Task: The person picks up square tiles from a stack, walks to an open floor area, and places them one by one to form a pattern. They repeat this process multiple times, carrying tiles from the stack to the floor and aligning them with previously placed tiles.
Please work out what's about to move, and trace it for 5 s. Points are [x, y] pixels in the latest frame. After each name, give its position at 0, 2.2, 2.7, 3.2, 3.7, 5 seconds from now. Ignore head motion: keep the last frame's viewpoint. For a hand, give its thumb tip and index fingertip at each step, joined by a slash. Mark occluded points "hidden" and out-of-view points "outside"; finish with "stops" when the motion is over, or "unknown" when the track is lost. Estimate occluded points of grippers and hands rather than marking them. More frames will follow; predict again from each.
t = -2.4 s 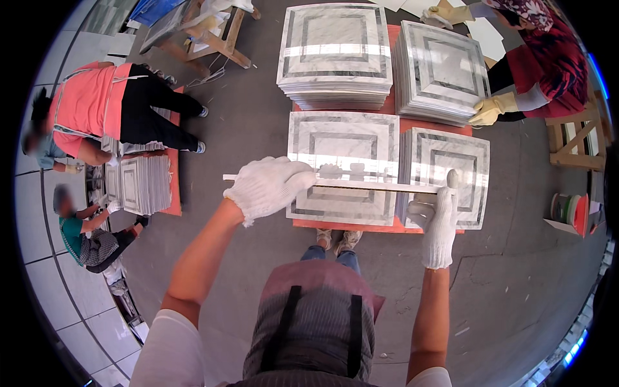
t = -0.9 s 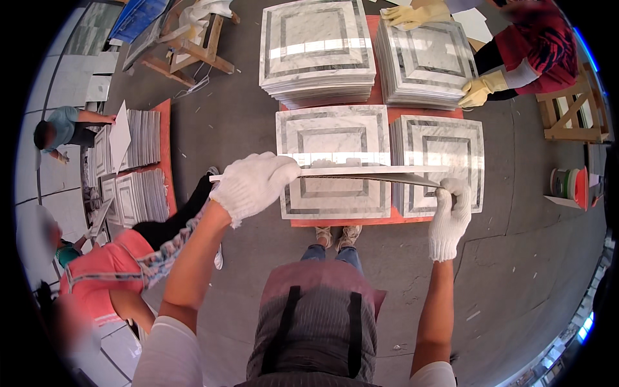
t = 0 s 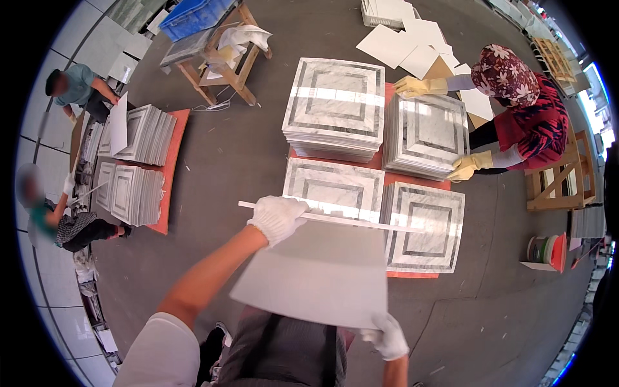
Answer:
square marble tile with grey borders: [331, 219] [328, 250] [321, 244] [318, 246] [309, 247] outside
white cardboard separator sheet: [314, 272] outside outside outside hidden hidden
left hand: [304, 219]/[300, 214] [298, 250]/[300, 247] [286, 257]/[291, 247] [290, 268]/[291, 251] [257, 226]/[269, 231] [369, 376]/[388, 345]
right hand: [379, 316]/[367, 315] [469, 75]/[455, 74] [429, 241]/[430, 236] [398, 258]/[388, 240] [392, 264]/[372, 257] outside

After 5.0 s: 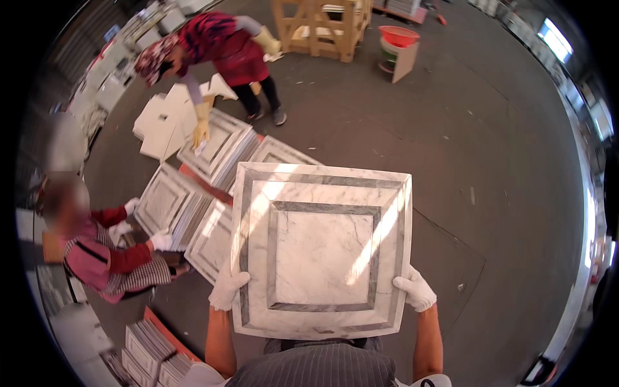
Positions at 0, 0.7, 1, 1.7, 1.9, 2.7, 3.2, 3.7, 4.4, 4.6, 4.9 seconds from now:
square marble tile with grey borders: [322, 256] [490, 263] [521, 261] [552, 224] [556, 220] [578, 219] [586, 219] [591, 227] [595, 241] [596, 243] [598, 246]
left hand: [249, 276]/[245, 250] [477, 230]/[478, 216] [523, 214]/[523, 209] [547, 190]/[545, 186] [552, 188]/[549, 184] [578, 194]/[577, 193] [586, 196]/[584, 195] [592, 208]/[590, 207] [598, 224]/[597, 224] [599, 226]/[598, 226] [600, 229]/[599, 229]
right hand: [394, 279]/[389, 262] [483, 318]/[483, 312] [505, 309]/[505, 308] [549, 263]/[548, 264] [555, 256]/[554, 257] [577, 246]/[575, 249] [585, 242]/[584, 244] [589, 248]/[587, 250] [593, 257]/[591, 259] [593, 259]/[592, 261] [596, 261]/[594, 262]

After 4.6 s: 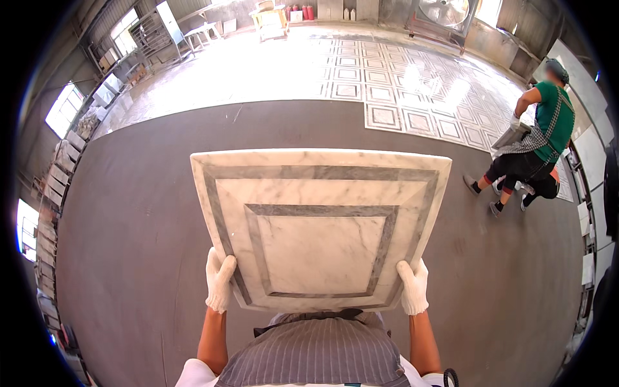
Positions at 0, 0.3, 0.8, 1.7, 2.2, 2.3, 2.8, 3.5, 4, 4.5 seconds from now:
square marble tile with grey borders: [320, 252] [308, 160] [324, 83] [347, 44] [343, 66] [341, 71] [333, 90] [335, 99] stops
left hand: [232, 259]/[231, 247] [234, 173]/[234, 171] [273, 77]/[274, 79] [319, 41]/[318, 44] [319, 71]/[318, 74] [318, 76]/[317, 79] [313, 95]/[312, 98] stops
right hand: [400, 264]/[401, 252] [379, 161]/[379, 159] [373, 87]/[373, 88] [375, 50]/[375, 54] [367, 74]/[368, 78] [364, 78]/[365, 81] [353, 96]/[354, 100] [354, 103]/[355, 107] [356, 102]/[357, 106] [361, 92]/[363, 94]

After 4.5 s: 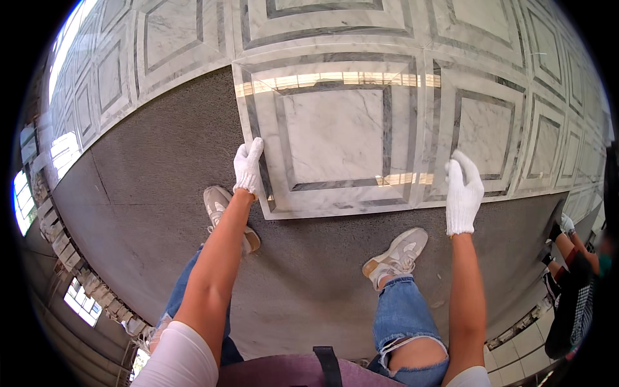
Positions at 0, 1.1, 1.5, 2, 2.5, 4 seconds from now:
square marble tile with grey borders: [334, 136] [334, 130] [333, 130] [324, 114] [324, 114] hidden
left hand: [259, 139]/[261, 145] [257, 142]/[240, 136] [259, 148]/[241, 138] [248, 212]/[246, 184] outside/[160, 374] outside
right hand: [456, 164]/[456, 156] [397, 207]/[397, 209] [395, 207]/[395, 210] [345, 255]/[349, 243] outside outside

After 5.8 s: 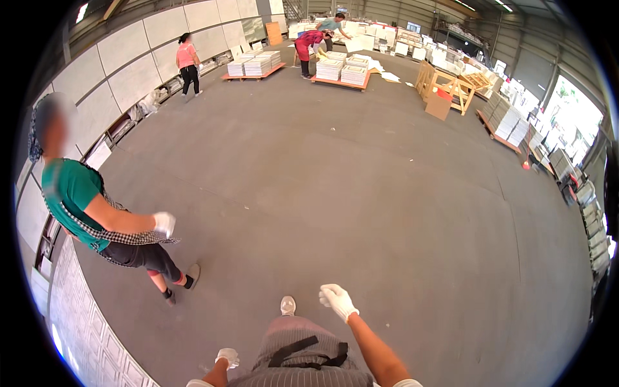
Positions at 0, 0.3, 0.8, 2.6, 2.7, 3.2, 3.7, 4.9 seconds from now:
left hand: [237, 351]/[241, 352] [240, 275]/[240, 276] [259, 206]/[259, 209] [332, 57]/[333, 58] [338, 55]/[339, 57] [350, 54]/[350, 55] [350, 53]/[350, 55] [351, 62]/[350, 64]
right hand: [327, 291]/[324, 291] [341, 288]/[338, 290] [371, 220]/[370, 224] [350, 97]/[350, 99] [352, 100]/[352, 102] [364, 90]/[364, 92] [367, 75]/[366, 76] [370, 68]/[369, 69]

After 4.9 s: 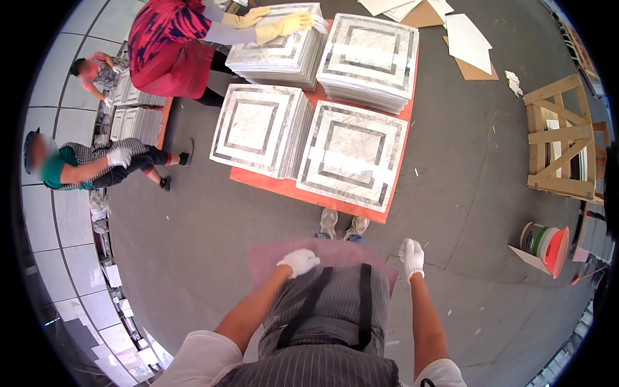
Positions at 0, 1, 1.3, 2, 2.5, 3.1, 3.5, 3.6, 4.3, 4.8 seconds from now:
left hand: [318, 260]/[314, 259] [306, 187]/[300, 186] [307, 184]/[303, 187] [303, 175]/[291, 182] [299, 173]/[298, 182] [289, 194]/[289, 202] [286, 184]/[288, 197] [284, 176]/[289, 189] [338, 155]/[338, 148] [340, 151]/[338, 144]
right hand: [410, 240]/[404, 241] [378, 213]/[391, 215] [376, 213]/[389, 216] [381, 211]/[392, 214] [388, 196]/[387, 191] [399, 214]/[396, 213] [408, 204]/[398, 203] [414, 200]/[404, 199] [436, 158]/[422, 159] [428, 162]/[432, 158]

